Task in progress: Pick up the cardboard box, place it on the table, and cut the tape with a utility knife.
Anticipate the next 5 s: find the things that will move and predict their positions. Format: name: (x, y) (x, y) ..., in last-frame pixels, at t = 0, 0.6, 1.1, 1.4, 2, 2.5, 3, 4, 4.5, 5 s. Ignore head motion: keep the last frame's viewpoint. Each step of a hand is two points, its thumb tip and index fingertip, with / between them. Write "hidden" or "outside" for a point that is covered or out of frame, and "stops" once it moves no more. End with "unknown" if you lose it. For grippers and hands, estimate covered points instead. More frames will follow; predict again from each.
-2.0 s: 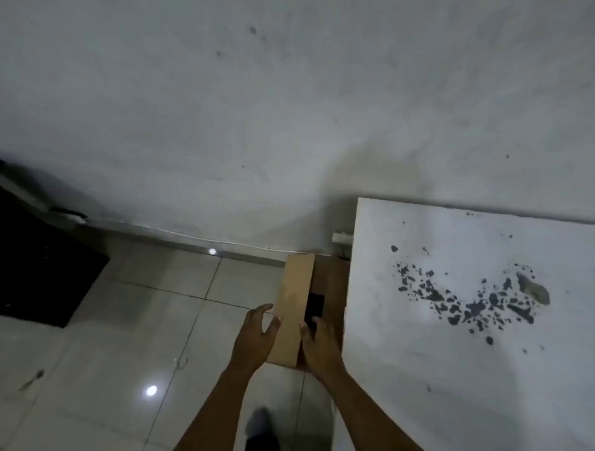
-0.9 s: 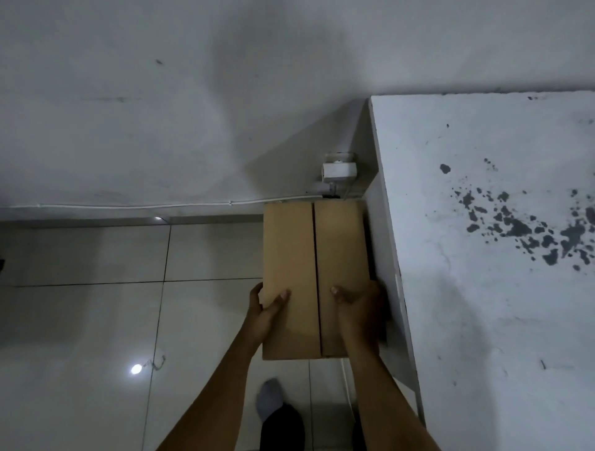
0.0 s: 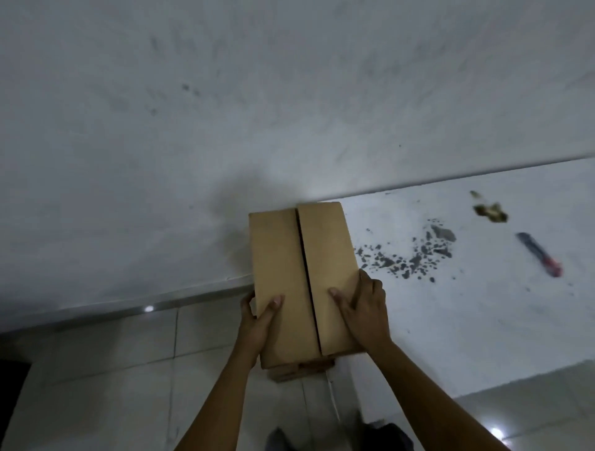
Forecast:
brown cardboard box: (307, 282) (413, 278) (423, 259) (434, 251) (484, 255) (493, 261) stops
red and gray utility knife: (540, 255) (540, 255) (540, 255) (540, 255) (540, 255) (540, 255) (540, 255) (504, 221) (483, 217) (476, 212)
left hand: (280, 299)/(259, 292) (407, 289)/(367, 287) (428, 249)/(374, 240) (450, 236)/(410, 219) (502, 252)/(476, 238) (530, 277)/(479, 253) (512, 273)/(471, 235) (501, 254)/(466, 225) (480, 240)/(453, 203) (482, 236)/(454, 201)
right hand: (333, 288)/(361, 272) (438, 274)/(445, 251) (450, 255)/(438, 235) (468, 237)/(457, 234) (522, 249)/(494, 257) (530, 246)/(511, 256) (544, 237)/(522, 251) (510, 228)/(512, 240) (488, 222)/(489, 228) (486, 222)/(482, 219)

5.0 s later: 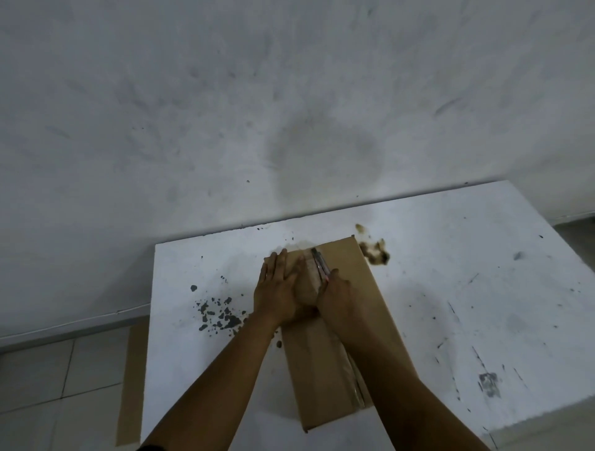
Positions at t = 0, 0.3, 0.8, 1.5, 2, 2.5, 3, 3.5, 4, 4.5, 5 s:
brown cardboard box: (333, 330) (333, 328) (331, 326) (335, 325) (336, 324) (335, 326) (336, 326) (326, 326) (317, 313) (317, 312) (316, 318)
red and gray utility knife: (323, 267) (326, 272) (333, 298) (346, 330) (366, 380) (379, 412) (388, 434) (390, 363) (384, 317) (380, 315) (380, 314)
left hand: (318, 301)/(300, 252) (318, 305)/(300, 254) (313, 291)/(301, 257) (315, 324)/(306, 299) (318, 325)/(306, 299) (319, 325)/(307, 298) (320, 326)/(307, 298) (307, 325)/(295, 299) (349, 359)/(330, 325) (355, 378)/(331, 325) (360, 367)/(355, 344)
right hand: (326, 283)/(331, 275) (332, 289)/(336, 290) (339, 313)/(342, 324) (357, 351)/(356, 354) (380, 407)/(373, 389) outside/(392, 447) outside (401, 395)/(395, 388) (386, 336)/(385, 348) (383, 335)/(379, 341) (385, 333)/(380, 342)

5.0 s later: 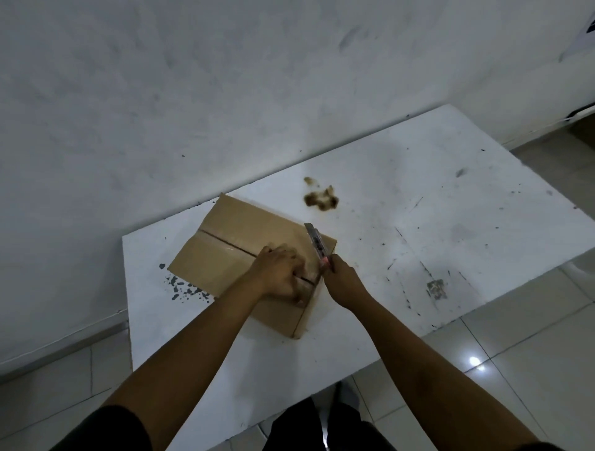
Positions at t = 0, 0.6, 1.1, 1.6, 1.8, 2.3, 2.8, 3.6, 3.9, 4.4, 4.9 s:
red and gray utility knife: (318, 245) (327, 306) (342, 303) (339, 293) (336, 295) (331, 300) (330, 305) (337, 291) (337, 292) (352, 241) (334, 239)
left hand: (302, 292)/(299, 276) (301, 297)/(299, 281) (303, 274)/(308, 249) (300, 284)/(310, 249) (300, 283)/(313, 249) (315, 278)/(318, 248) (316, 277)/(318, 247) (308, 283)/(321, 243) (307, 270)/(319, 244) (261, 231)/(258, 198) (252, 236)/(218, 223)
right hand: (322, 260)/(322, 270) (336, 320)/(332, 332) (352, 323)/(347, 335) (342, 311)/(333, 321) (339, 317)/(333, 328) (335, 319)/(331, 335) (334, 323)/(334, 342) (294, 304)/(317, 309) (295, 300)/(317, 305) (317, 258)/(340, 259) (297, 270)/(326, 263)

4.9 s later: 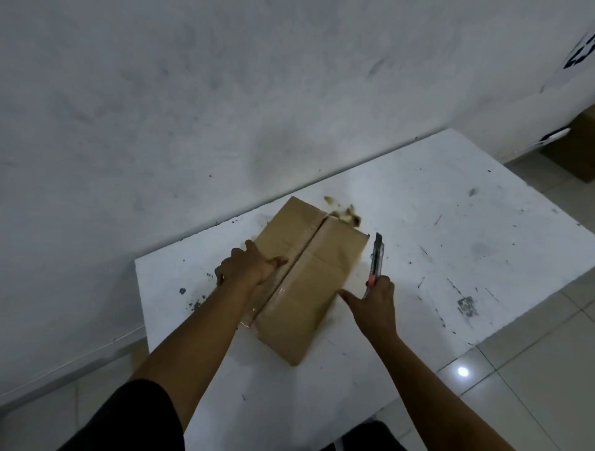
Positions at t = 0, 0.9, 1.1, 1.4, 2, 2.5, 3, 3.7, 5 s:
brown cardboard box: (296, 277) (302, 282) (306, 283) (306, 278) (301, 277) (310, 277) (311, 277) (312, 277) (308, 274)
red and gray utility knife: (376, 260) (388, 267) (385, 273) (383, 261) (377, 253) (394, 308) (401, 312) (398, 322) (400, 309)
left hand: (290, 258)/(248, 245) (317, 320)/(311, 295) (341, 334)/(328, 304) (343, 338)/(330, 298) (344, 328)/(335, 292) (349, 310)/(340, 295) (351, 311)/(343, 298) (351, 310)/(343, 298) (362, 275)/(357, 258)
right hand: (339, 292)/(367, 284) (357, 316)/(377, 293) (354, 325)/(378, 292) (357, 310)/(377, 274) (356, 295)/(372, 267) (379, 311)/(384, 318) (389, 316)/(396, 326) (377, 335)/(370, 359) (377, 320)/(371, 341)

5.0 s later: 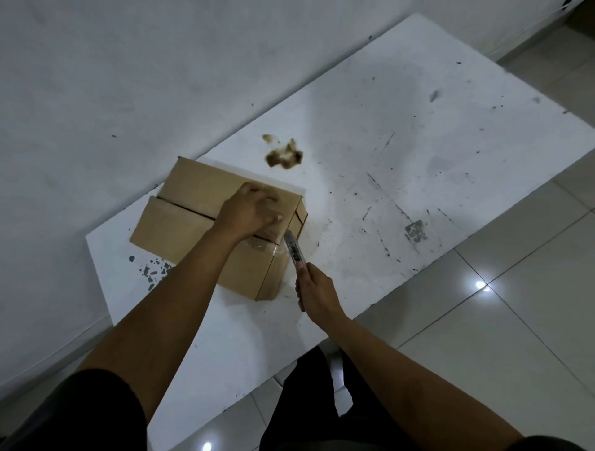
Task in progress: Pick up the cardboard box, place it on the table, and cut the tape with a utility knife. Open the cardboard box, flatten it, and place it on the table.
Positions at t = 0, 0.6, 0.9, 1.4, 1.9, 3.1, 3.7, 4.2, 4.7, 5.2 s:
brown cardboard box: (220, 226) (220, 226) (218, 226) (215, 232) (207, 248) (195, 261) (199, 257) (199, 262) (197, 261) (149, 289)
red and gray utility knife: (295, 251) (291, 268) (295, 274) (323, 214) (314, 242) (311, 256) stops
left hand: (281, 218)/(278, 200) (282, 218)/(279, 200) (282, 218)/(278, 200) (265, 242)/(232, 230) (246, 275)/(218, 246) (206, 278)/(195, 264) (166, 287)/(158, 278) (136, 336)/(113, 326) (184, 294)/(180, 299) (117, 338)/(127, 333)
right hand: (299, 261)/(295, 283) (295, 282)/(292, 303) (303, 287)/(301, 310) (325, 221)/(317, 236) (320, 245)/(318, 244) (222, 302)/(245, 243) (279, 212)/(282, 197) (261, 228)/(283, 205) (239, 227)/(275, 209) (165, 194)/(175, 197)

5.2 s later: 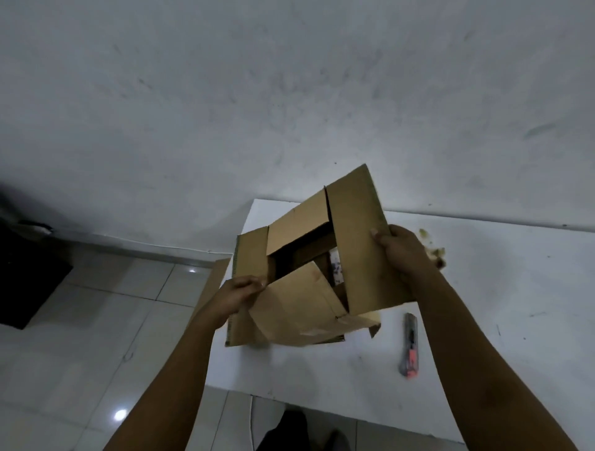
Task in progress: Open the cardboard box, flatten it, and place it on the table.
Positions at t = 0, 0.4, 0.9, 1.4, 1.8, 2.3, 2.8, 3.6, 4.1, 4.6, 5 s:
brown cardboard box: (310, 270) (290, 268) (274, 271) (255, 273) (249, 277) (258, 276) (258, 259) (259, 268) (251, 264) (247, 267) (238, 261)
left hand: (265, 280)/(268, 282) (274, 296)/(276, 295) (267, 331)/(272, 278) (244, 210)/(254, 220) (278, 211)/(247, 185) (277, 213)/(242, 185) (276, 199)/(259, 187) (284, 205)/(275, 194) (271, 201)/(281, 202) (275, 235)/(272, 195) (268, 230)/(265, 188)
right hand: (375, 227)/(374, 231) (337, 212)/(336, 220) (294, 239)/(320, 225) (239, 266)/(281, 238) (223, 275)/(268, 243) (298, 255)/(300, 271) (290, 245)/(291, 223) (285, 250)/(276, 247) (289, 274)/(283, 276) (275, 330)/(274, 343) (272, 212)/(265, 224)

